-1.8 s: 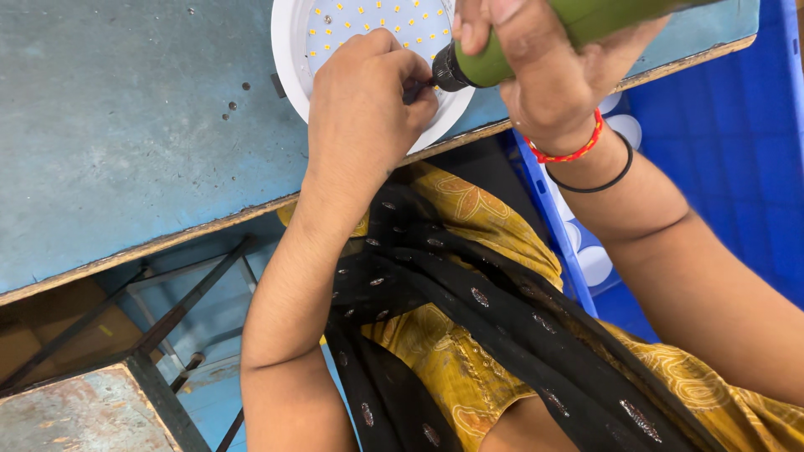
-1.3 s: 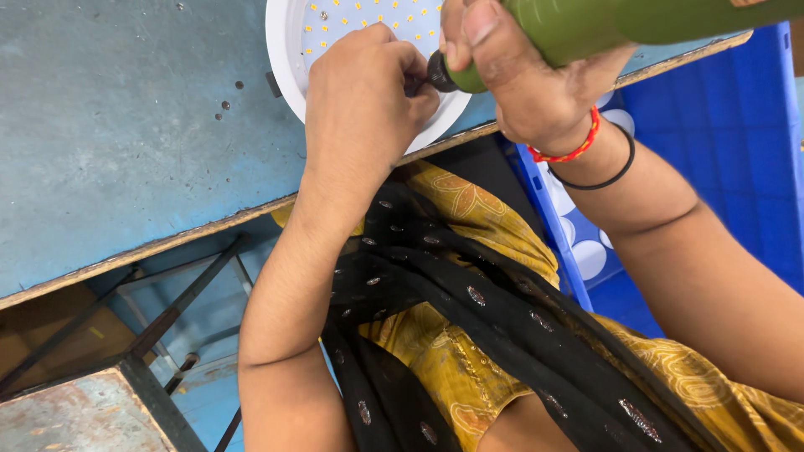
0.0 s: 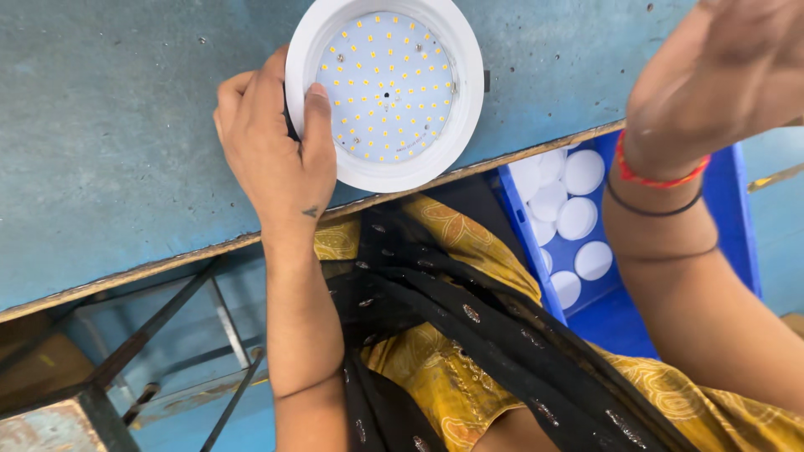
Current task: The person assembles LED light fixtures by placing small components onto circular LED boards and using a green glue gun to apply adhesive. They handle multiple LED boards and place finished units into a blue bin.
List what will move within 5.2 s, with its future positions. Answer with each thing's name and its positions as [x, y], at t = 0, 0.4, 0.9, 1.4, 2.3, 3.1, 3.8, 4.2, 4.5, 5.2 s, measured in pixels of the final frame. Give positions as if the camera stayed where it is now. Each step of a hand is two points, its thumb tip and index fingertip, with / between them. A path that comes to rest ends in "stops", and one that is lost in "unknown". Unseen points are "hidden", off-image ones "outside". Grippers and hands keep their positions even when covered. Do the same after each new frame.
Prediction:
round white LED light fixture: [384, 93] [385, 89] [378, 88] [341, 80] [349, 78] [356, 77] [356, 72] [376, 78] [380, 79] [384, 88]
small metal screw: hidden hidden hidden hidden hidden hidden hidden [535, 21] [463, 66] hidden
left hand: [318, 94]/[301, 57] [318, 95]/[296, 49] [311, 102]/[290, 58] [267, 87]/[233, 34] [293, 87]/[251, 34] [292, 92]/[252, 33] [291, 79]/[250, 26] [310, 79]/[278, 28] [317, 81]/[282, 29] [316, 79]/[288, 37]
right hand: [697, 11]/outside [465, 96]/[471, 79] [450, 73]/[458, 65] outside outside unknown

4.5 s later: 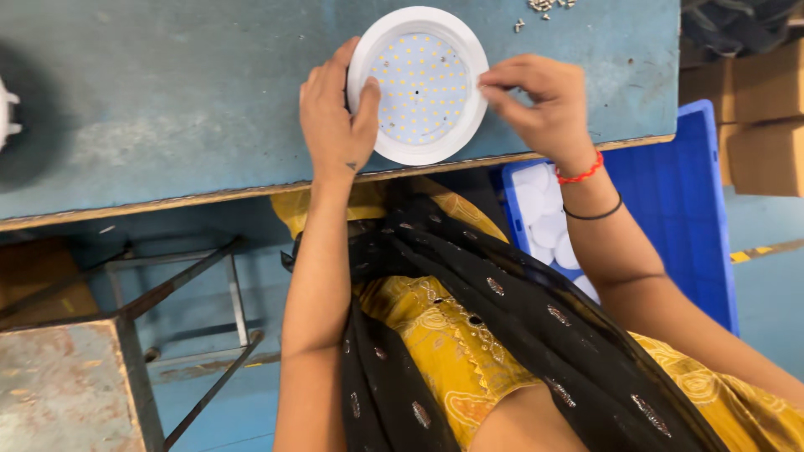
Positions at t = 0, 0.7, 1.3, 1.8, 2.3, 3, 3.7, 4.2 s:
left hand: [372, 82]/[356, 42] [372, 80]/[359, 48] [371, 74]/[365, 72] unknown
right hand: [490, 89]/[491, 81] [459, 120]/[457, 115] [460, 108]/[458, 103] [463, 113]/[465, 113] [462, 115]/[465, 112] [458, 116]/[460, 110] [452, 116]/[450, 114] [457, 108]/[457, 105]

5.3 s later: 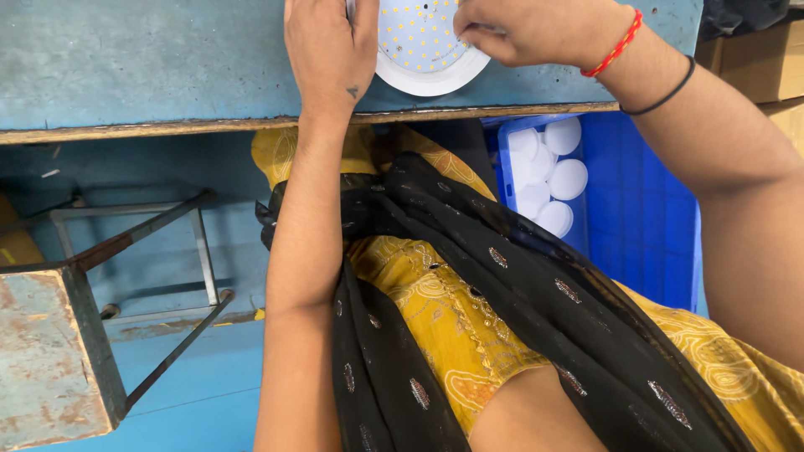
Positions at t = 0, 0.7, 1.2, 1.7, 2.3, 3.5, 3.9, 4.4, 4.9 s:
round white LED light fixture: [423, 18] [423, 25] [422, 12] [421, 15] outside [398, 20] [407, 21] [407, 31] [406, 29]
left hand: outside outside/[355, 8] outside outside outside outside [420, 73]/[423, 40] [429, 85]/[429, 45] [415, 69]/[425, 35]
right hand: [469, 39]/[475, 34] [471, 40]/[472, 38] [466, 29]/[471, 27] [478, 28]/[477, 25] [447, 43]/[454, 39] [456, 46]/[452, 32] [452, 60]/[449, 54] [454, 71]/[449, 66] [454, 73]/[440, 66]

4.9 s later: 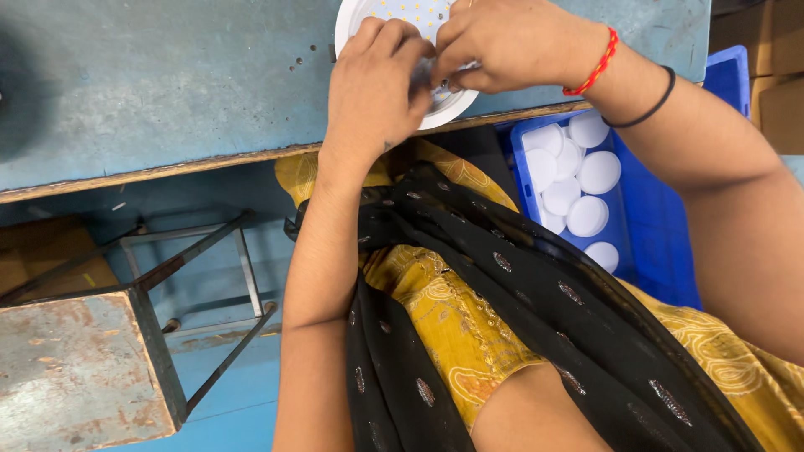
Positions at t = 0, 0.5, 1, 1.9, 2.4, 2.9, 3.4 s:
left hand: [420, 87]/[425, 55] [406, 78]/[420, 58] [414, 75]/[415, 73] stops

